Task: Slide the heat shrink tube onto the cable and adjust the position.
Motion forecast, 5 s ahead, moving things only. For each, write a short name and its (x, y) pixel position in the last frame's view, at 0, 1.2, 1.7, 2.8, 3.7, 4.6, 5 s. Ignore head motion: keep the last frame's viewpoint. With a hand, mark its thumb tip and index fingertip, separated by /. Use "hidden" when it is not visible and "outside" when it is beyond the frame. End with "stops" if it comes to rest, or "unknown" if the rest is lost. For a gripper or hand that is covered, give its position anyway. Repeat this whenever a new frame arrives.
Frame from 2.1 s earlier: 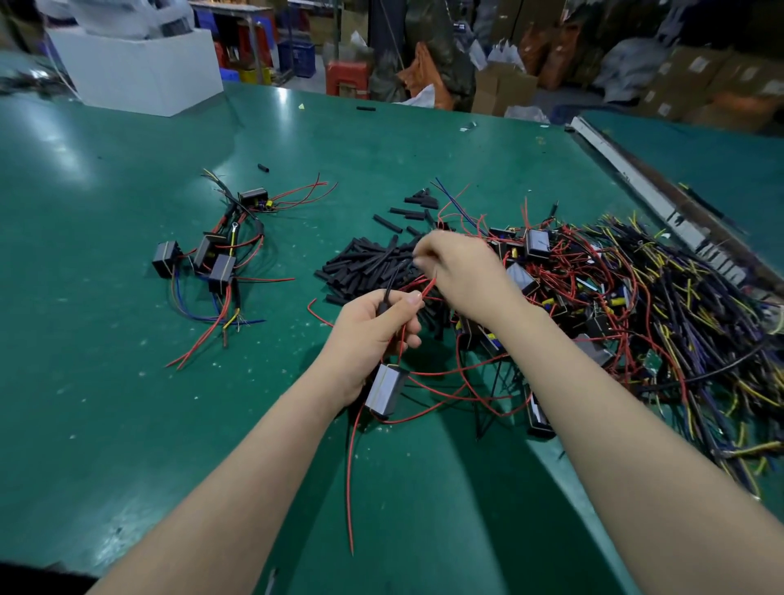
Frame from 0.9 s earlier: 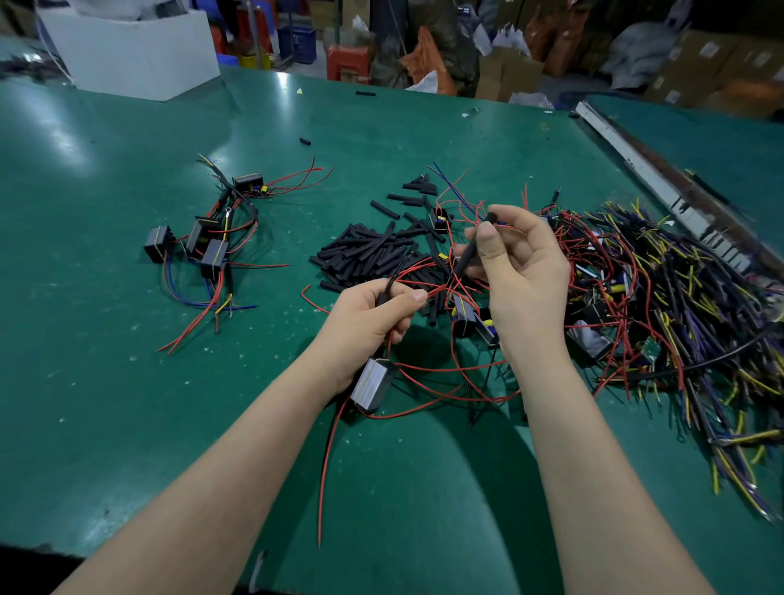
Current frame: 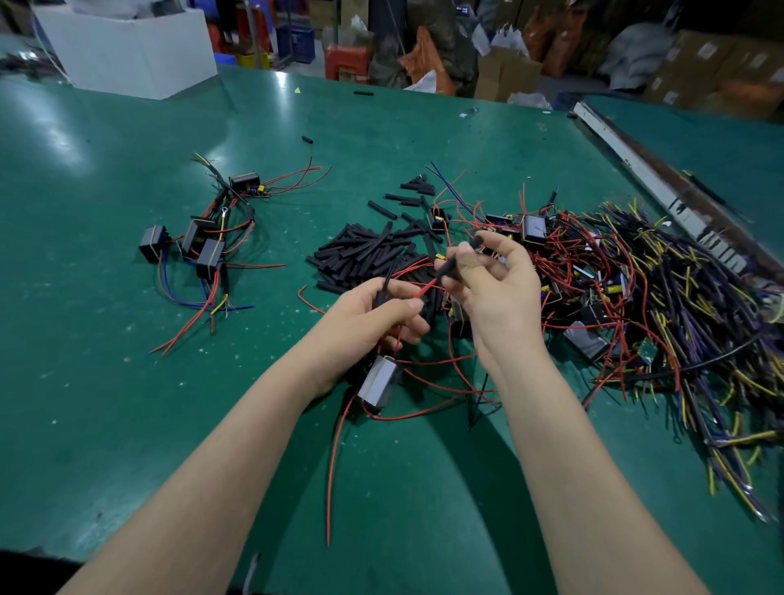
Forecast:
silver heat-sink module with red and black wires: (377, 382) (380, 356) (381, 364) (395, 363) (395, 368) (391, 372) (477, 376)
black heat shrink tube: (456, 259) (421, 277) (417, 289) (431, 288) (420, 318) (471, 309) (501, 304)
left hand: (418, 302)/(419, 298) (403, 297)/(394, 272) (409, 298)/(412, 284) (428, 292)/(444, 320) (404, 270)/(425, 270) (406, 265)/(424, 279) (509, 225)/(536, 250)
right hand: (462, 243)/(477, 236) (416, 266)/(443, 241) (424, 260)/(421, 262) (461, 235)/(441, 240) (444, 245)/(439, 250) (452, 250)/(451, 261) (582, 214)/(569, 227)

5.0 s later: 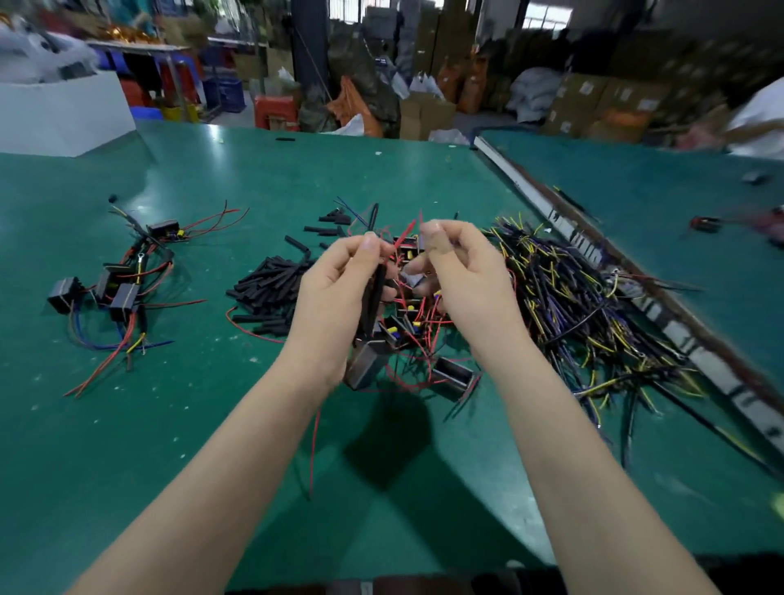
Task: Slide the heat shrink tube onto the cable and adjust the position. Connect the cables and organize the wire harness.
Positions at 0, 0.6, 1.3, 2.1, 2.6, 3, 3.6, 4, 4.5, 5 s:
silver heat-sink module with red and black wires: (365, 364) (382, 437) (380, 433) (381, 437) (385, 437) (396, 442) (387, 435) (389, 443) (380, 445) (386, 447)
black heat shrink tube: (375, 301) (393, 369) (386, 364) (391, 373) (395, 380) (405, 388) (395, 379) (398, 383) (381, 387) (388, 390)
black sleeved cable with yellow and purple wires: hidden hidden hidden (622, 279) (564, 232) (491, 232) (474, 242) (462, 243) (441, 256) (488, 231)
left hand: (372, 237)/(392, 254) (387, 318)/(399, 327) (375, 311)/(390, 323) (380, 320)/(400, 331) (398, 331)/(421, 340) (408, 329)/(427, 349) (403, 324)/(403, 333) (399, 326)/(402, 334) (387, 319)/(391, 325) (412, 317)/(420, 322)
right hand: (428, 224)/(421, 234) (567, 329)/(553, 307) (613, 323)/(588, 309) (599, 327)/(622, 299) (502, 256)/(500, 255) (437, 262)/(437, 263) (423, 280)/(427, 274) (420, 288)/(420, 280) (405, 302)/(395, 306) (434, 281)/(430, 289)

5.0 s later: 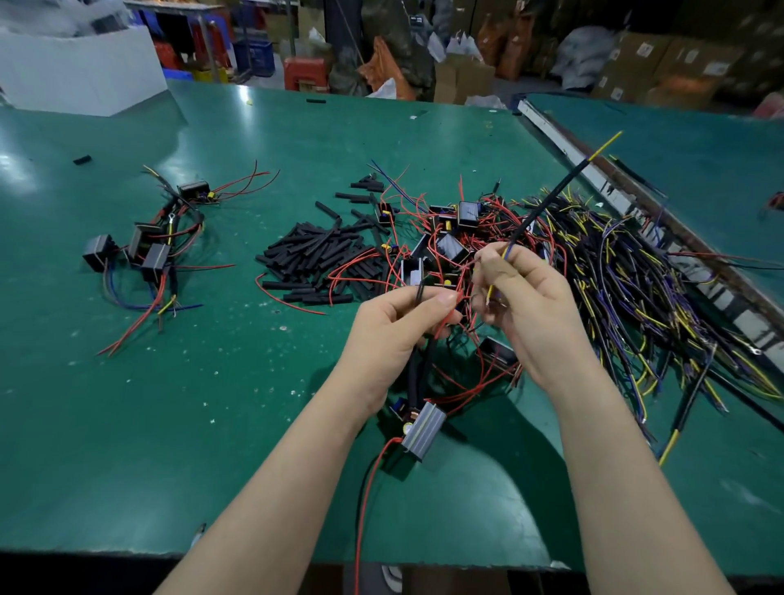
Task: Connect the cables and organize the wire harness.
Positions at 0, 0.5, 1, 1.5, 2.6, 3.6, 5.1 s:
silver heat-sink module with red and black wires: (421, 429) (417, 430) (415, 430) (417, 430) (411, 431) (410, 426) (405, 427)
black heat shrink tube: (425, 369) (419, 366) (417, 366) (413, 370) (406, 376) stops
black sleeved cable with yellow and purple wires: (550, 199) (515, 189) (514, 191) (505, 199) (470, 219) (506, 196) (506, 179)
left hand: (454, 293)/(464, 299) (442, 296)/(451, 301) (439, 293)/(449, 302) (438, 295)/(454, 294) (440, 285)/(462, 305) (437, 282)/(457, 300) (424, 283)/(440, 310)
right hand: (481, 254)/(477, 263) (471, 263)/(469, 272) (469, 263)/(466, 274) (462, 269)/(460, 278) (446, 271)/(448, 287) (458, 255)/(451, 266) (449, 266)/(444, 278)

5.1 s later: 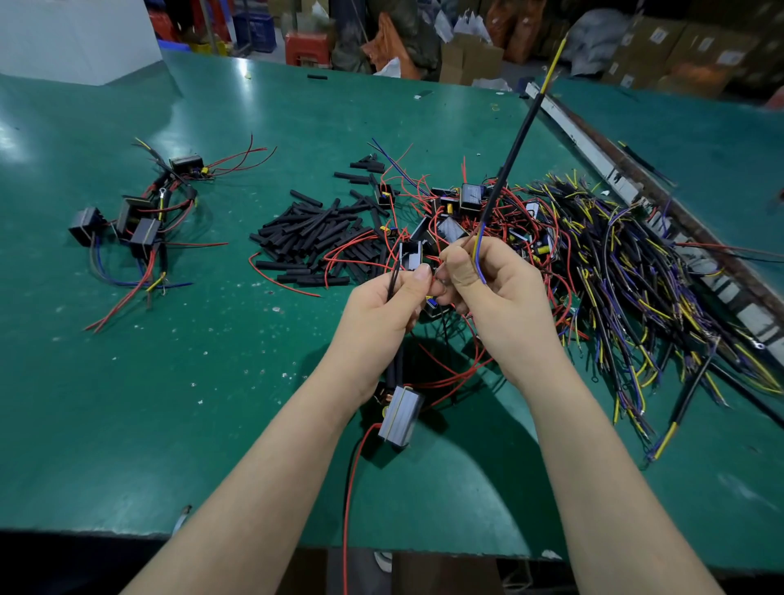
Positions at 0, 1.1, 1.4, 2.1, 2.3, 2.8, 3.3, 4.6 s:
black sleeved cable with yellow and purple wires: (513, 157) (525, 174) (547, 181) (528, 217) (538, 201) (540, 227) (502, 232) (454, 181)
left hand: (423, 267)/(438, 295) (428, 270)/(421, 304) (430, 280)/(451, 305) (434, 280)/(446, 292) (432, 276)/(451, 294) (429, 278)/(432, 287) (421, 264)/(424, 287) (413, 270)/(414, 277)
right hand: (449, 249)/(443, 261) (436, 262)/(446, 262) (435, 259)/(451, 262) (451, 255)/(455, 260) (455, 257)/(450, 262) (452, 261)/(461, 254) (416, 298)/(422, 282) (454, 275)/(443, 262)

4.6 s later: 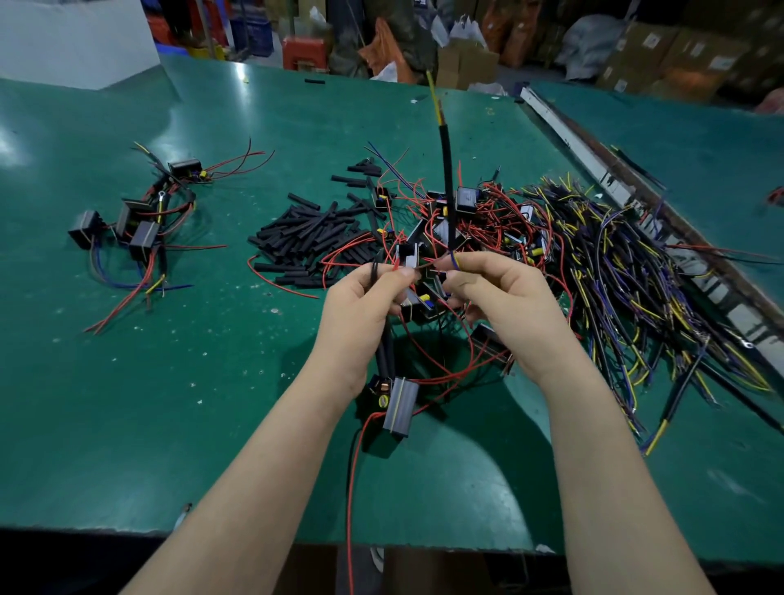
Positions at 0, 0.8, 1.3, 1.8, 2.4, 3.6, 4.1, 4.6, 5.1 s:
silver heat-sink module with red and black wires: (397, 405) (399, 387) (403, 397) (403, 395) (401, 397) (404, 397) (405, 398) (408, 409) (409, 412)
black heat shrink tube: (390, 350) hidden hidden hidden hidden (398, 341) (401, 342) (410, 347) (412, 344)
black sleeved cable with yellow and purple wires: (448, 184) (445, 284) (497, 261) (505, 227) (484, 224) (529, 228) (540, 227) (539, 225) (532, 222)
left hand: (409, 271)/(410, 278) (388, 253)/(411, 265) (448, 294)/(445, 277) (427, 278)/(437, 292) (416, 273)/(424, 294) (414, 263)/(421, 279) (423, 271)/(428, 276) (428, 273)/(451, 274) (429, 269)/(449, 282)
right hand: (449, 276)/(438, 264) (456, 289)/(422, 271) (553, 213)/(526, 213) (466, 246)/(452, 255) (449, 257)/(444, 262) (462, 247)/(478, 245) (469, 237)/(486, 238) (469, 240)/(480, 237) (461, 243)/(472, 233)

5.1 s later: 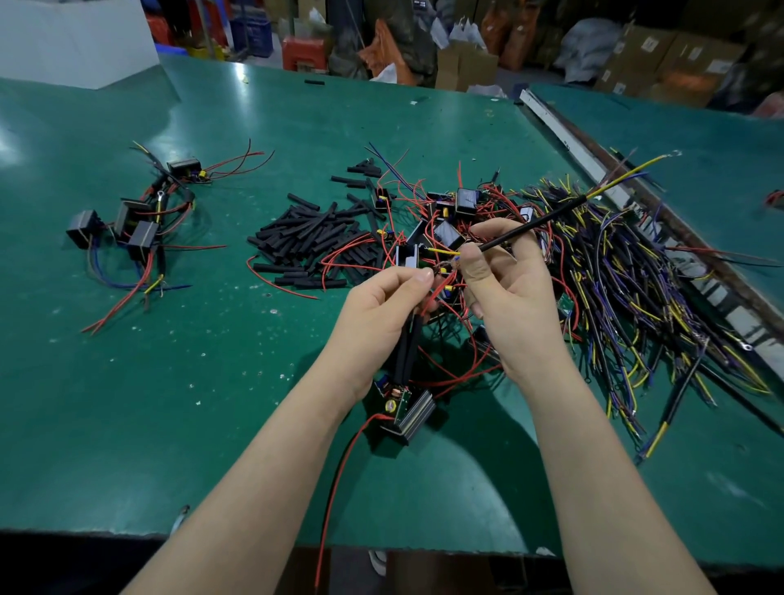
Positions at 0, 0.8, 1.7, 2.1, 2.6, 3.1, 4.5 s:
silver heat-sink module with red and black wires: (409, 413) (409, 416) (405, 421) (405, 421) (406, 420) (404, 431) (392, 413)
black heat shrink tube: (412, 345) (410, 347) (398, 351) (398, 353) (395, 352) (406, 364) (408, 340)
black sleeved cable with yellow and purple wires: (533, 223) (534, 226) (498, 222) (508, 241) (489, 245) (489, 219) (495, 233)
left hand: (429, 270)/(449, 282) (426, 275)/(437, 276) (415, 265)/(432, 278) (413, 269)/(427, 278) (404, 266)/(415, 273) (435, 281)/(444, 296) (421, 273)/(431, 279)
right hand: (462, 244)/(473, 234) (469, 245)/(476, 236) (453, 263)/(441, 232) (434, 262)/(427, 260) (424, 264)/(421, 282) (448, 242)/(444, 266) (444, 255)/(442, 258)

